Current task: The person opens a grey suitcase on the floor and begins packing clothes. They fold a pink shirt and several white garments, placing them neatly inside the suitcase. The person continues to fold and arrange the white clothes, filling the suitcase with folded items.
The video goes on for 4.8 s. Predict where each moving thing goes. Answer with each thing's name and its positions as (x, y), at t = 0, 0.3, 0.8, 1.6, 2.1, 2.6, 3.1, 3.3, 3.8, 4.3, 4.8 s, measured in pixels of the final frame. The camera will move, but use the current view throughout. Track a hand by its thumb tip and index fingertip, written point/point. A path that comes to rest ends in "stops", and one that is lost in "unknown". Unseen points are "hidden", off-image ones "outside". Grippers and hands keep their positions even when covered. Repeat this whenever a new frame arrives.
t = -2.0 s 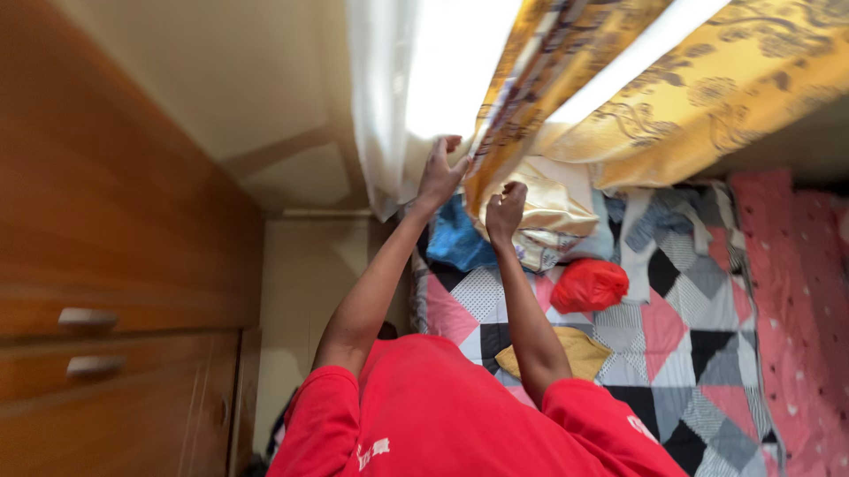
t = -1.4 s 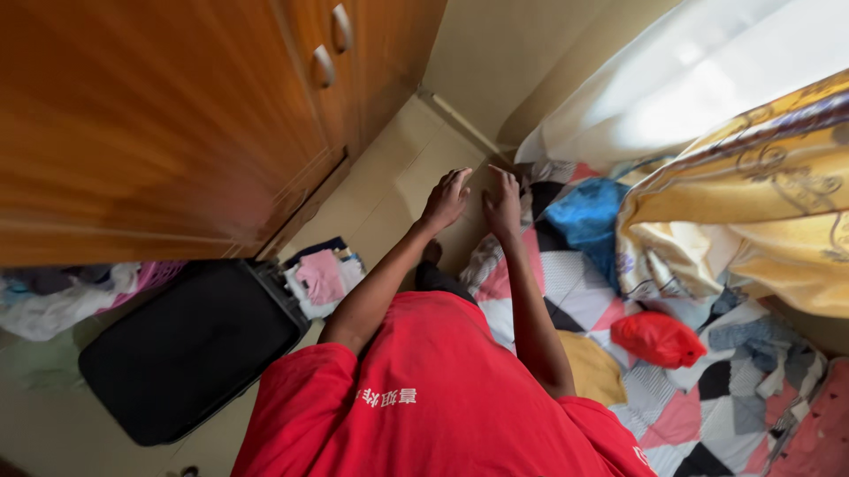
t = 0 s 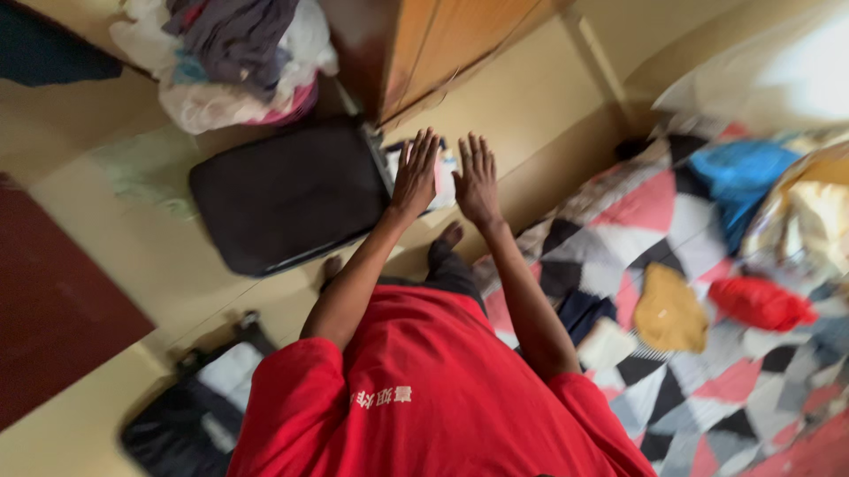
grey suitcase: (292, 195) (292, 195) (292, 195) (292, 195) (292, 195) (292, 195) (292, 195) (292, 195) (245, 212) (252, 194) (245, 186)
left hand: (432, 170)/(433, 136) (366, 205)/(375, 175) (346, 287)/(350, 256) (311, 331)/(310, 300) (251, 333)/(249, 303) (230, 333)/(221, 308) (242, 284)/(217, 271) (245, 279)/(221, 265) (216, 290)/(195, 281) (164, 282)/(165, 278) (150, 271)/(175, 272)
right hand: (454, 173)/(463, 140) (391, 204)/(402, 174) (368, 280)/(373, 252) (322, 323)/(323, 296) (288, 318)/(288, 295) (274, 302)/(269, 279) (291, 279)/(286, 259) (289, 273)/(282, 255) (288, 271)/(282, 254) (271, 267)/(270, 249) (274, 265)/(273, 245)

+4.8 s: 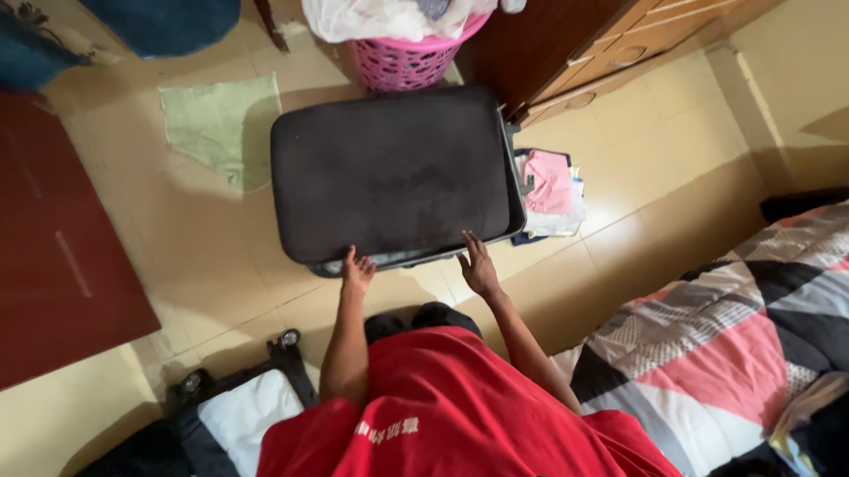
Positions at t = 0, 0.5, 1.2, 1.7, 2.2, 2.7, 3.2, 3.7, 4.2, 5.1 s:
grey suitcase: (397, 178) (386, 187) (394, 164) (389, 156) (393, 162) (392, 159) (379, 148) stops
left hand: (350, 221)/(364, 233) (334, 208)/(346, 200) (370, 108)/(367, 97) (351, 47)/(333, 31) (364, 62)/(339, 40) (402, 73)/(372, 36) (490, 202)/(486, 189) (543, 255)/(539, 239) (568, 249)/(566, 230) (563, 219)/(561, 199)
right hand: (456, 252)/(463, 227) (500, 249)/(509, 219) (495, 240)/(506, 214) (466, 250)/(468, 224) (453, 278)/(448, 255) (457, 295)/(458, 269) (487, 281)/(500, 258) (530, 269)/(545, 248) (557, 253)/(571, 238) (559, 202)/(563, 204)

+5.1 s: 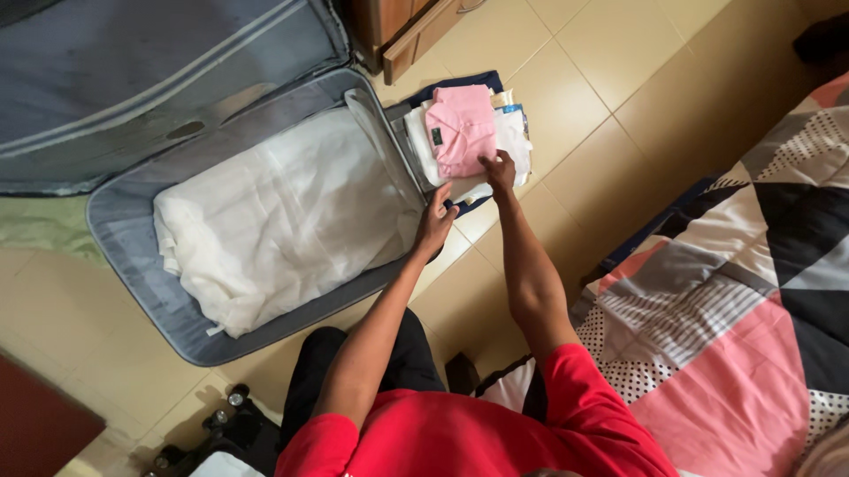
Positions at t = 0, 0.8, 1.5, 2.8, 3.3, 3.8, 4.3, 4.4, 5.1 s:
pink shirt: (460, 130) (477, 219) (435, 276) (217, 264) (188, 244) stops
left hand: (463, 201)/(455, 170) (456, 202)/(457, 191) (409, 275)/(412, 262) (113, 310)/(96, 288) (73, 288)/(11, 282) (169, 281)/(150, 265) (293, 240)/(286, 214) (321, 236)/(314, 209) (410, 227)/(408, 201)
right hand: (477, 150)/(487, 147) (521, 234)/(509, 218) (437, 294)/(441, 275) (117, 299)/(126, 275) (54, 286)/(71, 244) (160, 273)/(171, 251) (310, 234)/(309, 217) (342, 228)/(337, 213) (455, 181)/(474, 175)

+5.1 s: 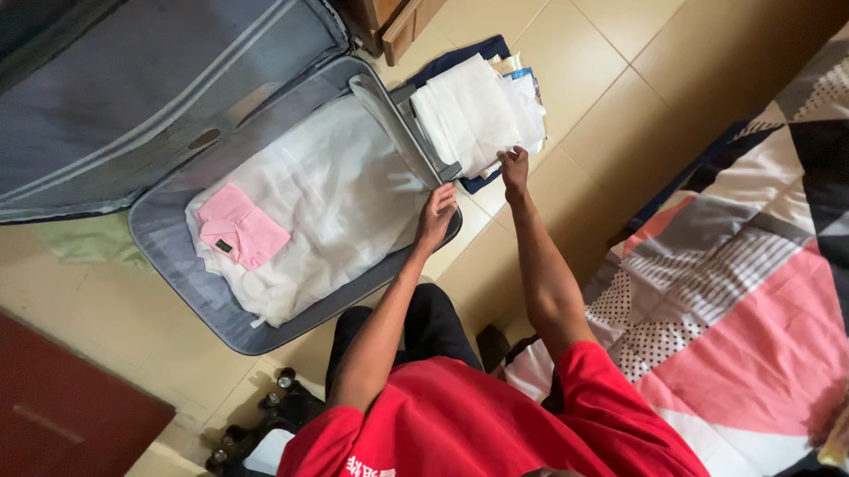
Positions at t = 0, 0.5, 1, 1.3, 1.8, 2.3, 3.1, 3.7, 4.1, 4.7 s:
cream-white cloth: (467, 114) (468, 117) (480, 132) (507, 181) (458, 228) (416, 242) (400, 204) (368, 205) (361, 221) (384, 209)
left hand: (463, 191)/(458, 166) (469, 209)/(457, 181) (472, 215)/(456, 182) (498, 231)/(474, 184) (432, 240)/(430, 216) (351, 265)/(348, 245) (392, 342)/(341, 278) (348, 283)/(339, 252) (334, 286)/(334, 259) (333, 313)/(323, 281)
right hand: (497, 142)/(514, 135) (499, 130)/(507, 137) (518, 142)/(516, 138) (514, 187)/(517, 177) (447, 246)/(460, 220) (441, 252)/(433, 239) (373, 245)/(379, 225) (347, 279)/(351, 230) (336, 337)/(310, 300) (380, 280)/(369, 270)

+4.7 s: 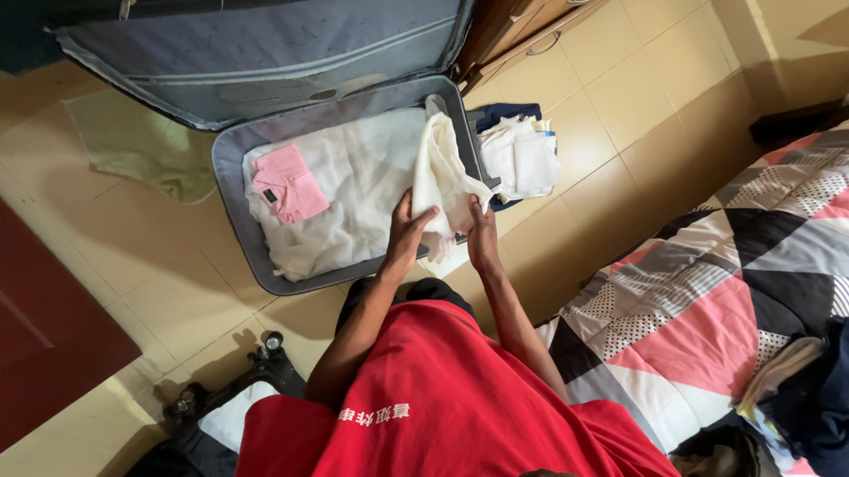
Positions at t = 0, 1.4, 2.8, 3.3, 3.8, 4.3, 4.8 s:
cream-white cloth: (444, 183) (417, 220) (421, 159) stops
left hand: (437, 209)/(432, 188) (383, 218)/(383, 204) (433, 207)/(426, 179) (494, 207)/(493, 177) (501, 228)/(501, 204) (521, 215)/(520, 192) (530, 196)/(521, 171)
right hand: (474, 199)/(459, 196) (446, 212)/(446, 204) (448, 201)/(445, 180) (523, 179)/(523, 171) (564, 151)/(568, 138) (567, 144)/(563, 131) (554, 187)/(556, 173)

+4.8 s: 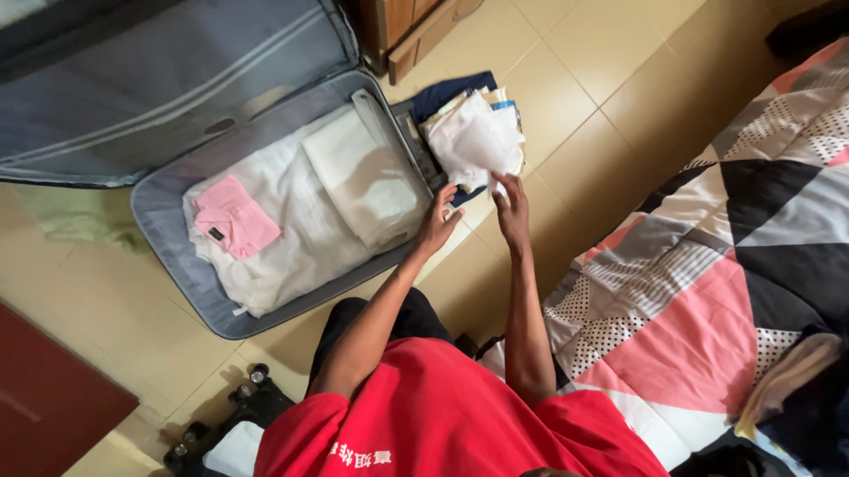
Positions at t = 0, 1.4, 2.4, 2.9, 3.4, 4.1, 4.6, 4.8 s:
thin white garment: (478, 146) (405, 218) (399, 225) outside hidden hidden hidden hidden
left hand: (467, 208)/(454, 178) (346, 252)/(325, 216) (368, 277)/(350, 229) outside outside (443, 225)/(445, 213) (427, 238)/(428, 229) (425, 238)/(426, 229)
right hand: (494, 191)/(494, 174) (384, 250)/(381, 237) (361, 246)/(362, 231) (377, 235)/(381, 214) (418, 257)/(416, 245) (475, 199)/(472, 191) (458, 131)/(461, 132) (467, 117)/(454, 128)

